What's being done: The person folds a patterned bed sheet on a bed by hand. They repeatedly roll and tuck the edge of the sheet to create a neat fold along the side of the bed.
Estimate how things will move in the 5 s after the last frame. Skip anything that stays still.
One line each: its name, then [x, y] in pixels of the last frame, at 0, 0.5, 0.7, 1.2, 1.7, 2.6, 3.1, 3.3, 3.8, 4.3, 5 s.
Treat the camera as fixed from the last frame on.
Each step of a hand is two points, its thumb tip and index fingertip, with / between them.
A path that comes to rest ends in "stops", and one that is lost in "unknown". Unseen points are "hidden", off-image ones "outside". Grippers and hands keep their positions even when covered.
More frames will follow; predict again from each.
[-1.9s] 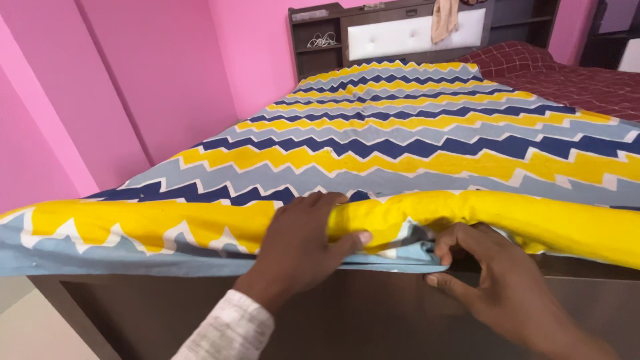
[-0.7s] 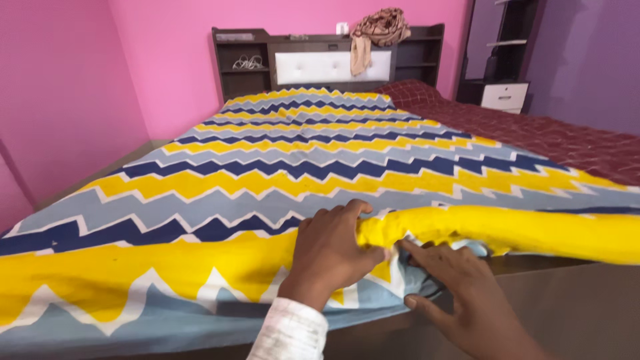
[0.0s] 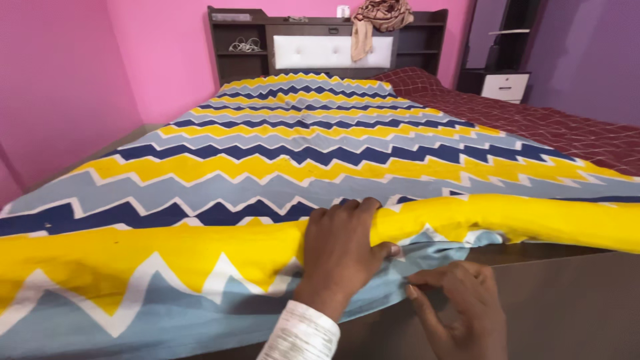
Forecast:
yellow and blue zigzag bed sheet: [300, 180] [301, 181] [298, 180] [300, 184] [294, 183] [298, 183] [299, 184] [304, 183] [296, 177] [309, 186] [331, 183]
left hand: [397, 252]/[376, 209] [389, 249]/[377, 208] [389, 249]/[374, 211] [380, 250]/[373, 214] [379, 249]/[372, 211] [383, 245]/[375, 212] [389, 248]/[374, 210] [401, 253]/[376, 212] [389, 241]/[375, 209] [396, 254]/[379, 217] [417, 233]/[403, 196]
right hand: [410, 288]/[418, 275] [415, 293]/[420, 280] [413, 324]/[417, 315] [406, 266]/[408, 247] [402, 274]/[403, 257] [405, 285]/[406, 264] [431, 326]/[436, 329] [456, 323]/[470, 288] [470, 308]/[456, 260] [468, 327]/[442, 273] [450, 291]/[432, 255]

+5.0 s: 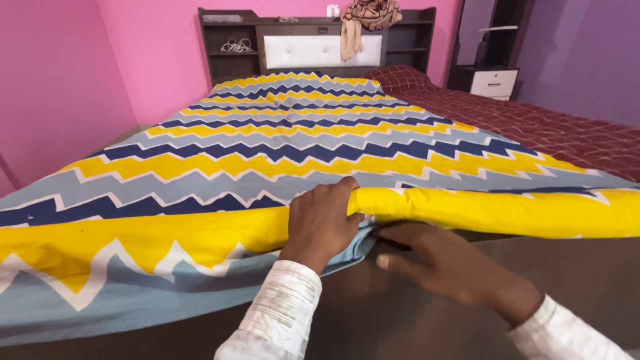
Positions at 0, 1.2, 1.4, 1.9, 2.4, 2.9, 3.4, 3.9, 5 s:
left hand: [363, 217]/[353, 185] [367, 222]/[348, 191] [369, 220]/[348, 190] [364, 223]/[346, 196] [354, 227]/[332, 202] [349, 219]/[334, 196] [326, 217]/[339, 207] [345, 222]/[340, 220] [340, 237]/[338, 234]
right hand: [381, 265]/[375, 237] [363, 242]/[383, 257] [374, 254]/[377, 246] [376, 237]/[381, 239] [394, 261]/[383, 234] [395, 260]/[387, 244] [387, 241]/[375, 234] [383, 243]/[361, 231] [369, 228]/[360, 226]

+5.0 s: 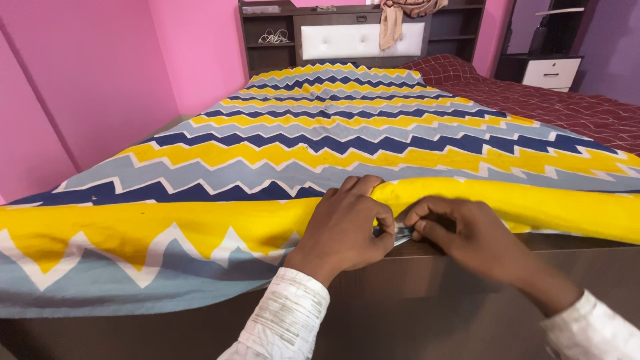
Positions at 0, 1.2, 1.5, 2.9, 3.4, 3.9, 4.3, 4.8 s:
yellow and blue zigzag bed sheet: [325, 165] [305, 166] [307, 169] [333, 167] [338, 160] [324, 171] [298, 170] [254, 174]
left hand: [386, 237]/[384, 234] [388, 256]/[383, 239] [373, 244]/[383, 237] [351, 234]/[348, 187] [340, 226]/[339, 192] [260, 247]/[259, 203] [238, 240]/[255, 207] [11, 245]/outside
right hand: [418, 230]/[407, 226] [421, 227]/[414, 223] [423, 251]/[416, 240] [445, 223]/[432, 179] [431, 246]/[422, 232] [374, 237]/[366, 183] [350, 249]/[357, 211] [175, 243]/[175, 225]

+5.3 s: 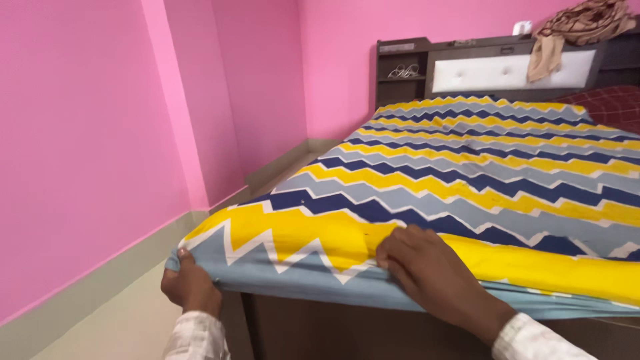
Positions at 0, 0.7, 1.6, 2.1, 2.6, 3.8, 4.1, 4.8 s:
yellow and blue zigzag bed sheet: [440, 200] [442, 204] [481, 212] [478, 217] [451, 210] [449, 210] [507, 209] [630, 215]
left hand: [178, 246]/[183, 241] [174, 247]/[186, 255] [225, 257]/[235, 256] [236, 263]/[246, 263] [234, 260]/[246, 260] [186, 251]/[179, 266] [265, 205]/[231, 192] [592, 270]/[573, 248]
right hand: [385, 263]/[383, 259] [391, 284]/[393, 268] [436, 319]/[412, 294] [420, 324]/[398, 301] [401, 340]/[379, 312] [390, 339]/[373, 309] [499, 324]/[484, 299] outside

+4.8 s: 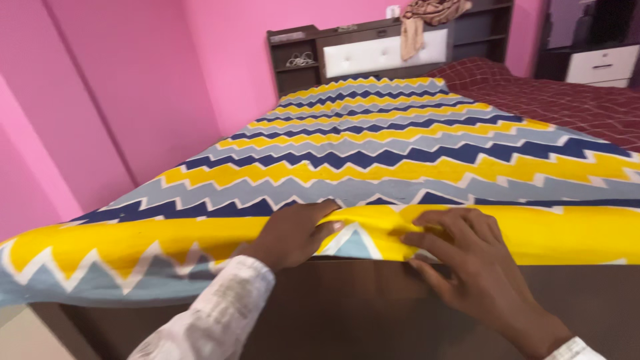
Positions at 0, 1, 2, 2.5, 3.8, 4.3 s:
yellow and blue zigzag bed sheet: [355, 178] [283, 177] [301, 180] [298, 177] [293, 173] [310, 175]
left hand: [339, 228]/[339, 211] [337, 236]/[339, 209] [336, 222]/[337, 211] [352, 223]/[344, 203] [361, 225]/[353, 200] [381, 222]/[366, 196]
right hand: [416, 268]/[409, 241] [365, 271]/[361, 245] [357, 295]/[351, 270] [369, 268]/[368, 236] [387, 265]/[389, 243] [394, 270]/[398, 237]

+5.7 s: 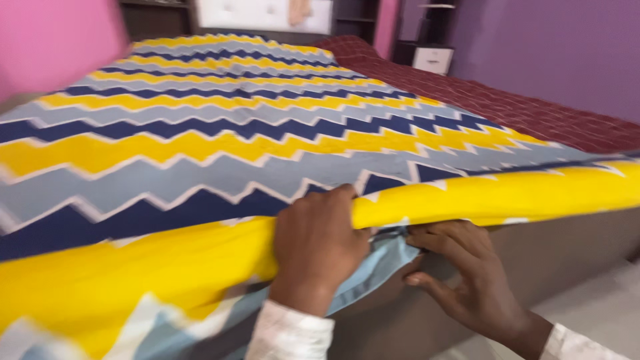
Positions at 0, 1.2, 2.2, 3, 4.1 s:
yellow and blue zigzag bed sheet: [235, 160] [395, 171] [263, 156] [274, 150] [284, 155]
left hand: [371, 229]/[353, 199] [432, 224]/[364, 220] [418, 213]/[389, 184] [411, 215]/[387, 182] [420, 197]/[386, 193]
right hand: [410, 280]/[415, 239] [432, 289]/[439, 222] [445, 259]/[443, 244] [446, 252]/[427, 240] [467, 316]/[462, 257]

